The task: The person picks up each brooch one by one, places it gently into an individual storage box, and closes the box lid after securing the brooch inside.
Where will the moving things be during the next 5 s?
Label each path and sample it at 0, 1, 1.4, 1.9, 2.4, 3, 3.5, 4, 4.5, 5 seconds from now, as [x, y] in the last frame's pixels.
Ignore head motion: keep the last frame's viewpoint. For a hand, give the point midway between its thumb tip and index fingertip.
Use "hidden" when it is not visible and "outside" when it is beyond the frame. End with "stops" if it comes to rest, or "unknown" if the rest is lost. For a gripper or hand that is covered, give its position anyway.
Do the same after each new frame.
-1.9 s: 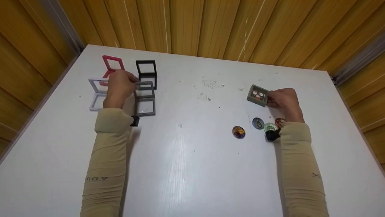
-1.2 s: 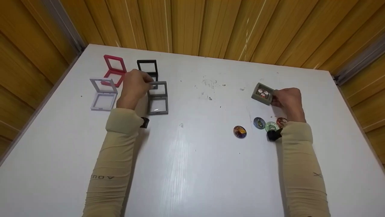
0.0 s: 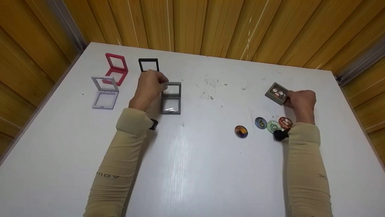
gray hinged display box: [171, 99] [174, 100] [177, 100] [181, 101] [182, 101] [184, 101] [184, 102] [186, 102] [190, 104] [194, 104]
round red brooch: [285, 123] [285, 123] [285, 123] [285, 123] [286, 123] [286, 123] [285, 121] [284, 114] [280, 106] [272, 101]
left hand: [170, 85] [174, 87] [176, 87] [180, 88] [181, 88] [183, 89] [183, 89] [185, 89] [190, 91] [193, 92]
right hand: [291, 96] [290, 103] [290, 109] [287, 116] [288, 120] [287, 123] [290, 120] [291, 112] [287, 103] [281, 99]

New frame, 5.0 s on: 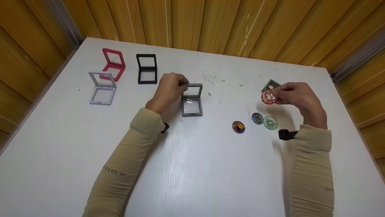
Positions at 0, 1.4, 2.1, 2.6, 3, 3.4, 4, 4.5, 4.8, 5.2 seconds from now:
gray hinged display box: [192, 100] [200, 102] [203, 104] [204, 105] [206, 105] [207, 106] [209, 106] stops
round red brooch: [269, 97] [250, 93] [238, 97] [231, 100] [226, 102] [222, 104] [215, 108] [213, 111] stops
left hand: [191, 88] [199, 90] [203, 92] [204, 92] [205, 92] [207, 93] [209, 94] stops
right hand: [277, 94] [258, 91] [245, 95] [238, 98] [232, 99] [228, 100] [221, 105] [219, 107] stops

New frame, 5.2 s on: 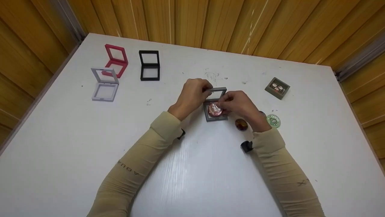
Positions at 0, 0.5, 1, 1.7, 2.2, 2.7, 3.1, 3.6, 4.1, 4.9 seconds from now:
left hand: [215, 92] [215, 92] [215, 92] [216, 93] [216, 93] [216, 94] [216, 97] [217, 104] [217, 108] [217, 110]
right hand: [222, 106] [223, 107] [223, 107] [230, 108] stops

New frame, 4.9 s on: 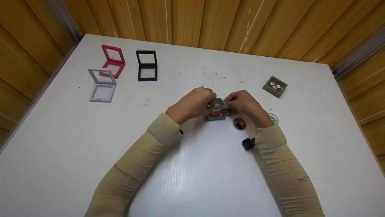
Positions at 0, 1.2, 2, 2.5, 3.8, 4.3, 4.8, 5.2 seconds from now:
left hand: [215, 109] [214, 114] [203, 106] [206, 106] stops

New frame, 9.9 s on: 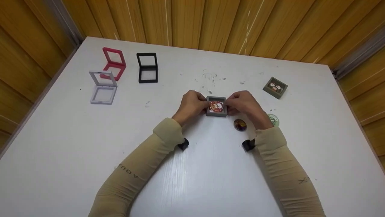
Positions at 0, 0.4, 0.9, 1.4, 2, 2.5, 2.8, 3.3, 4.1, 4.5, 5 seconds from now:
gray hinged display box: [217, 107] [222, 104] [228, 100] [234, 96] [237, 92] [241, 88] [243, 86] [245, 84] stops
round red brooch: [217, 107] [222, 104] [228, 100] [234, 96] [237, 92] [241, 89] [243, 87] [245, 84] stops
left hand: [212, 106] [217, 104] [224, 100] [229, 97] [233, 92] [236, 89] [238, 87] [240, 85] [239, 86] [231, 87] [217, 78]
right hand: [229, 106] [234, 103] [241, 100] [246, 96] [250, 92] [254, 90] [256, 89] [259, 88] [259, 89] [258, 92] [261, 94]

